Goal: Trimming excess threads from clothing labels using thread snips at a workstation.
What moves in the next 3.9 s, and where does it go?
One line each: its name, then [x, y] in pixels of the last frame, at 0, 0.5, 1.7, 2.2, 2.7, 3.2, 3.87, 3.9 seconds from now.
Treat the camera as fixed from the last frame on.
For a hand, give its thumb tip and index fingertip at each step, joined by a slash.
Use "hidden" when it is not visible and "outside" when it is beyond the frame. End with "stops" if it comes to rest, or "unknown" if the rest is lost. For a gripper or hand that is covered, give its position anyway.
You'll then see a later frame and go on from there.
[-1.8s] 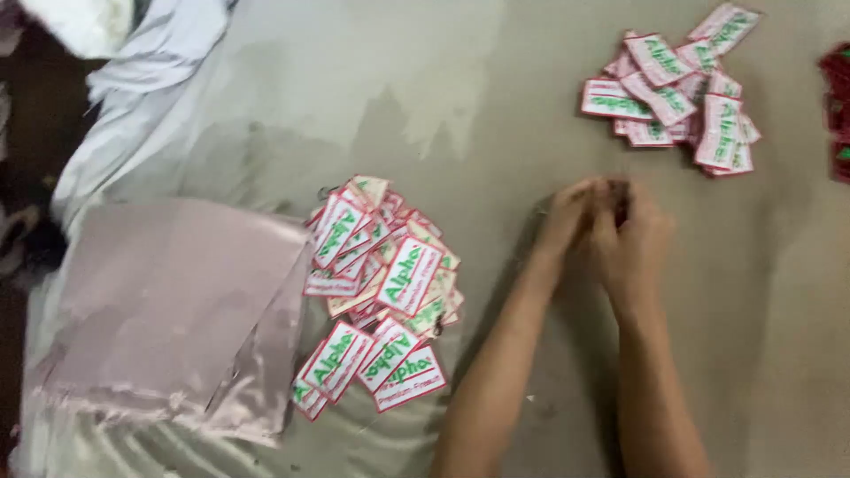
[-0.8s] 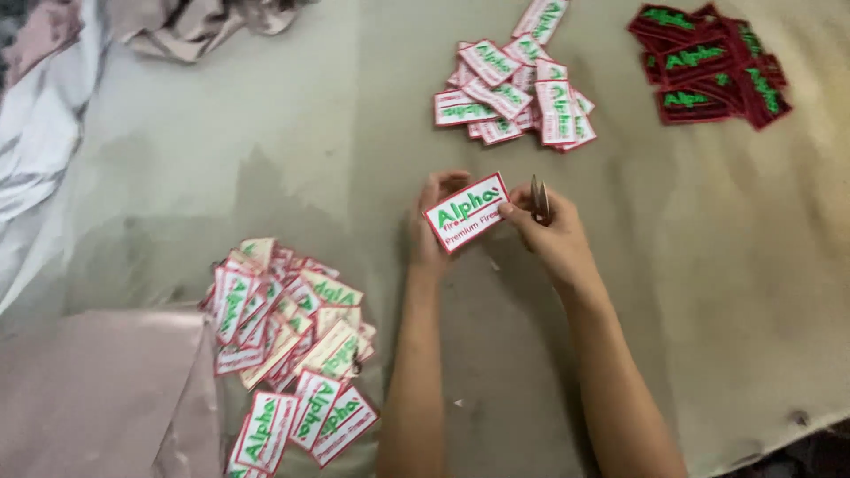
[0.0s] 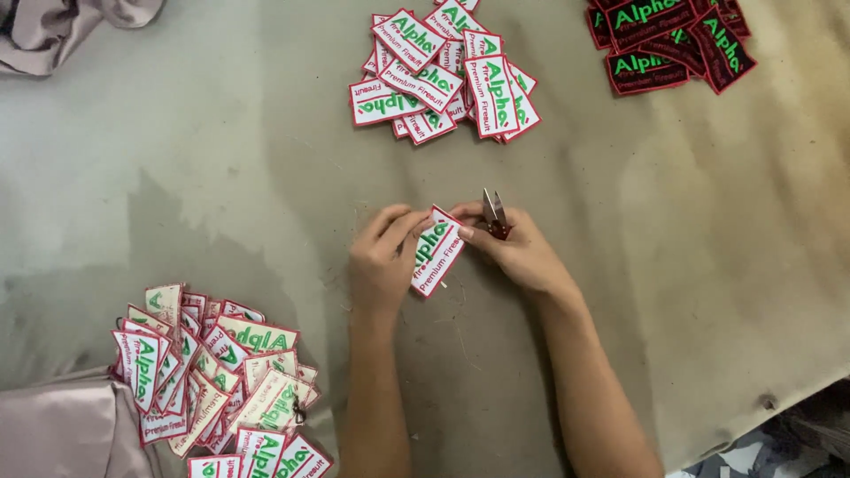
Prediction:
white Alpha label with red border: [436, 250] [433, 245] [430, 247] [427, 239] [433, 244] [431, 245] [481, 188] [483, 187]
metal thread snips: [494, 215] [450, 231] [439, 219] [428, 227] [434, 226] [481, 227] [545, 197] [547, 198]
left hand: [428, 219]/[424, 213] [411, 208]/[412, 214] [411, 208]/[418, 218] [398, 205]/[405, 212] [415, 210]/[419, 215] [393, 205]/[400, 208] [417, 211]/[422, 213] [415, 211]/[421, 213]
right hand: [454, 227]/[446, 213] [448, 242]/[462, 217] [437, 233]/[448, 225] [429, 238]/[439, 231] [431, 232]/[440, 228] [446, 220]/[449, 221] [522, 181]/[506, 190] [523, 182]/[507, 191]

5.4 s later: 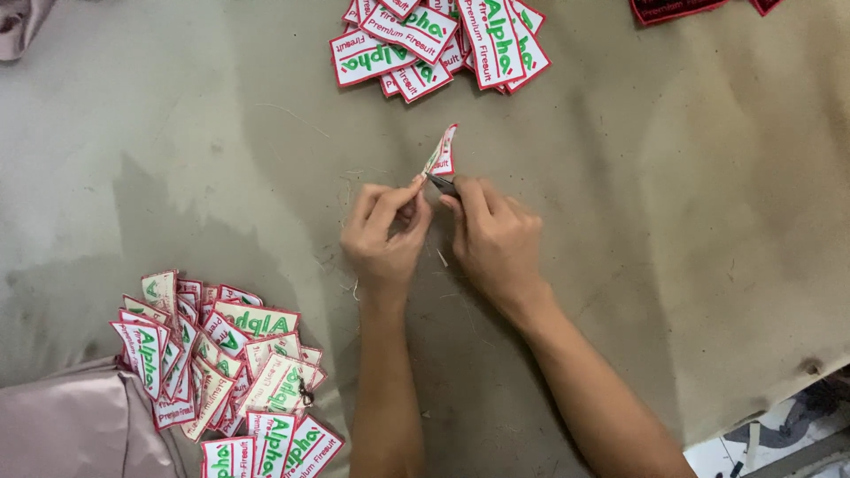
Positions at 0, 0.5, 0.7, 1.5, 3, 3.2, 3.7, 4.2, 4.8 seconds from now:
white Alpha label with red border: [441, 155] [463, 157] [472, 162] [466, 164] [435, 165] [444, 144] [457, 160] [461, 164] [461, 166]
left hand: [419, 189]/[420, 186] [425, 188]/[422, 177] [426, 188]/[425, 179] [421, 185]/[426, 181] [385, 178]/[402, 176] [420, 185]/[415, 171] [411, 182]/[417, 166] [420, 187]/[430, 175] [419, 185]/[431, 174]
right hand: [444, 194]/[455, 191] [445, 191]/[456, 178] [447, 192]/[457, 180] [444, 194]/[453, 182] [443, 190]/[455, 176] [443, 192]/[457, 179] [445, 190]/[457, 173] [448, 191]/[460, 178] [459, 185]/[464, 183]

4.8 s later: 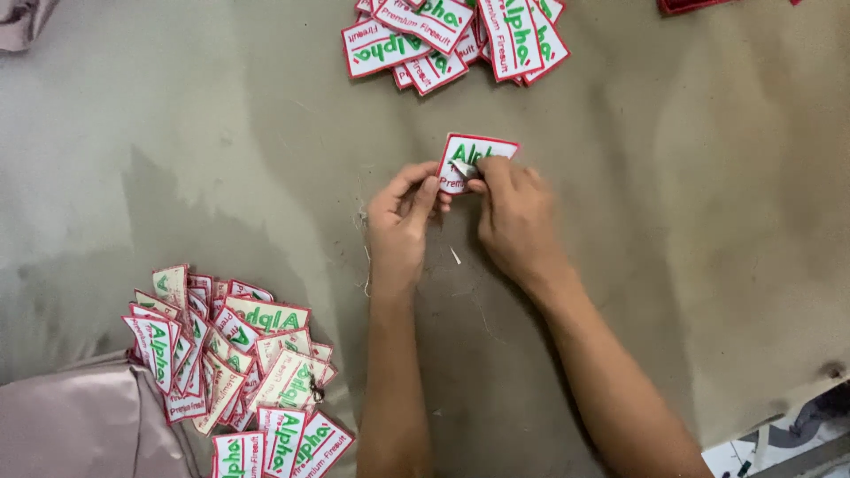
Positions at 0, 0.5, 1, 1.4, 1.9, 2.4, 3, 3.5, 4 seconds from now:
white Alpha label with red border: [475, 159] [463, 146] [464, 143] [444, 140] [437, 132] [451, 142] [457, 139] [446, 140] [466, 150]
metal thread snips: [467, 170] [455, 173] [455, 170] [459, 165] [458, 165] [457, 168] [458, 165] [446, 174] [444, 177]
left hand: [432, 178]/[444, 167] [432, 177]/[436, 165] [423, 172]/[426, 163] [394, 169]/[405, 161] [406, 173]/[389, 147] [419, 176]/[419, 162] [430, 176]/[432, 173] [403, 172]/[408, 173] [410, 173]/[414, 177]
right hand: [473, 179]/[478, 176] [455, 185]/[464, 174] [456, 178]/[463, 173] [453, 176]/[468, 163] [451, 176]/[466, 161] [450, 177]/[465, 164] [455, 173]/[466, 166] [445, 184]/[457, 177] [441, 186]/[455, 177]

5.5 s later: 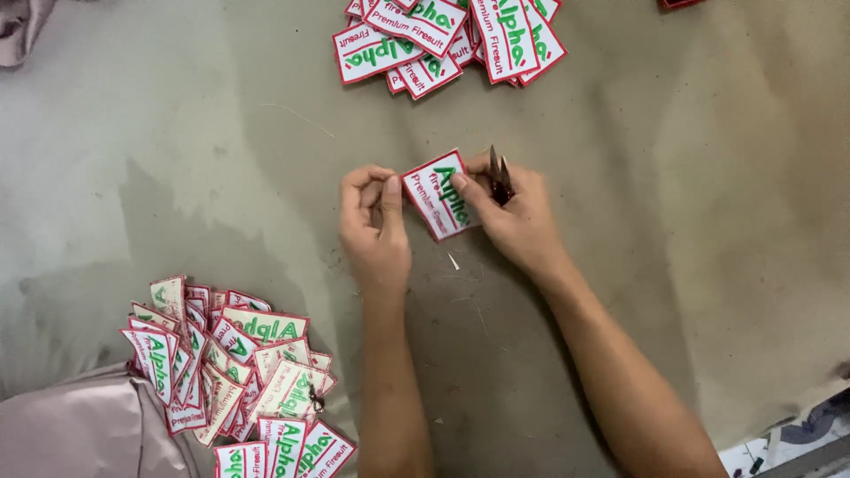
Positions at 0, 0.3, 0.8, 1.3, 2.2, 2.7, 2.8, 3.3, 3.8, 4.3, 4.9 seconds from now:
white Alpha label with red border: [442, 195] [435, 195] [420, 206] [422, 208] [429, 211] [427, 210] [428, 209] [433, 214] [433, 215] [434, 215] [430, 176]
metal thread snips: [499, 178] [486, 174] [452, 173] [451, 175] [454, 178] [452, 179] [454, 178] [457, 181] [451, 185] [451, 182] [500, 181]
left hand: [385, 181]/[387, 176] [421, 181]/[413, 172] [411, 176]/[410, 164] [413, 181]/[414, 168] [418, 181]/[417, 172] [414, 184]/[420, 173] [414, 184]/[420, 174] [420, 184]/[426, 176] [422, 187]/[430, 176] [421, 188]/[430, 175] [392, 178]/[387, 173]
right hand: [454, 179]/[452, 178] [454, 178]/[476, 153] [443, 182]/[459, 171] [445, 183]/[460, 174] [446, 186]/[459, 174] [449, 187]/[453, 174] [451, 189]/[456, 175] [448, 188]/[461, 173] [445, 196]/[456, 181] [448, 187]/[455, 186] [460, 190]/[464, 189]

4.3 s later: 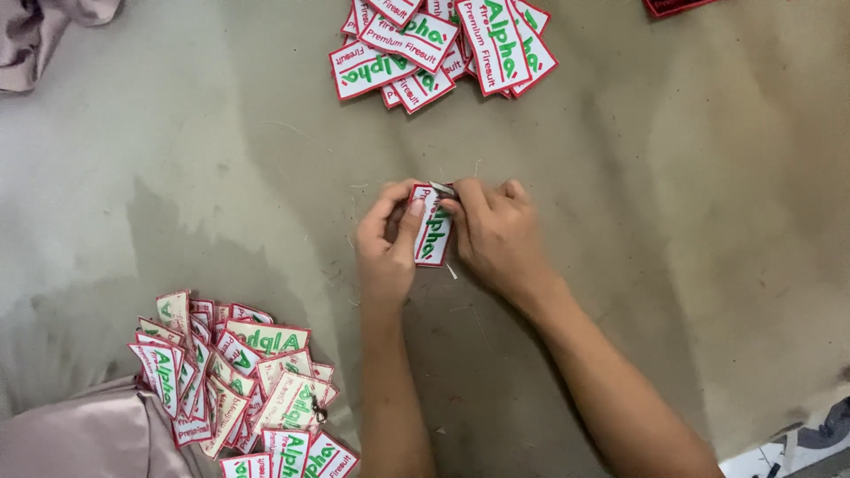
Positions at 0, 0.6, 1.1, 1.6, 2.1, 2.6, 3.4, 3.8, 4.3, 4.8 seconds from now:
white Alpha label with red border: [430, 226] [426, 188] [444, 188] [397, 160] [395, 165] [392, 171] [403, 170] [402, 169] [398, 168] [405, 154]
metal thread snips: [446, 193] [495, 191] [517, 167] [439, 184] [435, 188] [430, 188] [431, 193] [431, 190] [431, 189] [422, 192]
left hand: [416, 199]/[426, 186] [388, 191]/[384, 186] [423, 200]/[433, 209] [387, 187]/[408, 196] [395, 191]/[402, 196] [392, 194]/[397, 196] [404, 194]/[415, 202] [403, 193]/[415, 202] [399, 195]/[414, 202] [396, 187]/[399, 187]
right hand: [443, 198]/[451, 196] [456, 201]/[459, 199] [474, 164]/[479, 167] [432, 199]/[446, 173] [433, 199]/[442, 178] [428, 202]/[437, 181] [427, 205]/[439, 189] [435, 196]/[441, 193] [434, 198]/[443, 190] [423, 208]/[434, 191]

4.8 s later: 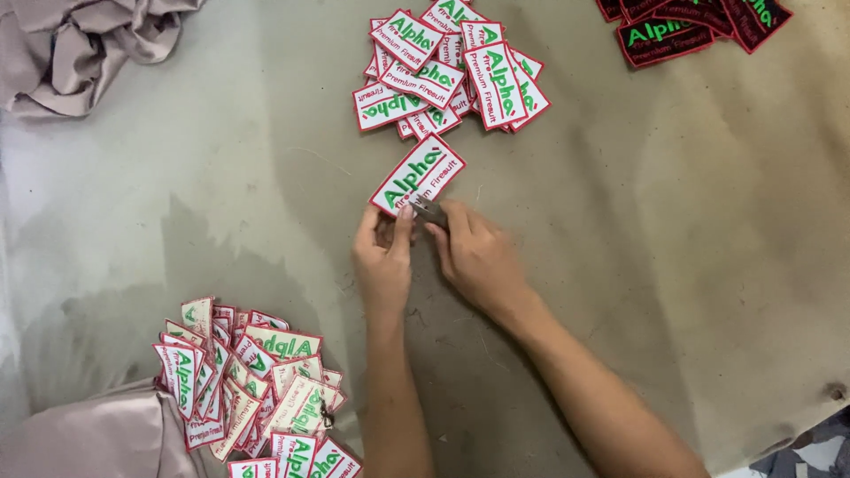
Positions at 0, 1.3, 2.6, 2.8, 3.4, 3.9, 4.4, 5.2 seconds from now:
white Alpha label with red border: [417, 177] [429, 180] [421, 184] [426, 199] [403, 177] [384, 174] [394, 178] [378, 178]
metal thread snips: [430, 211] [433, 212] [452, 203] [499, 196] [478, 200] [447, 204] [454, 198] [428, 224]
right hand: [431, 225]/[441, 211] [436, 220]/[444, 213] [447, 211]/[459, 200] [466, 198]/[473, 189] [447, 201]/[433, 209] [440, 212]/[447, 194] [453, 208]/[455, 200] [429, 228]/[433, 216]

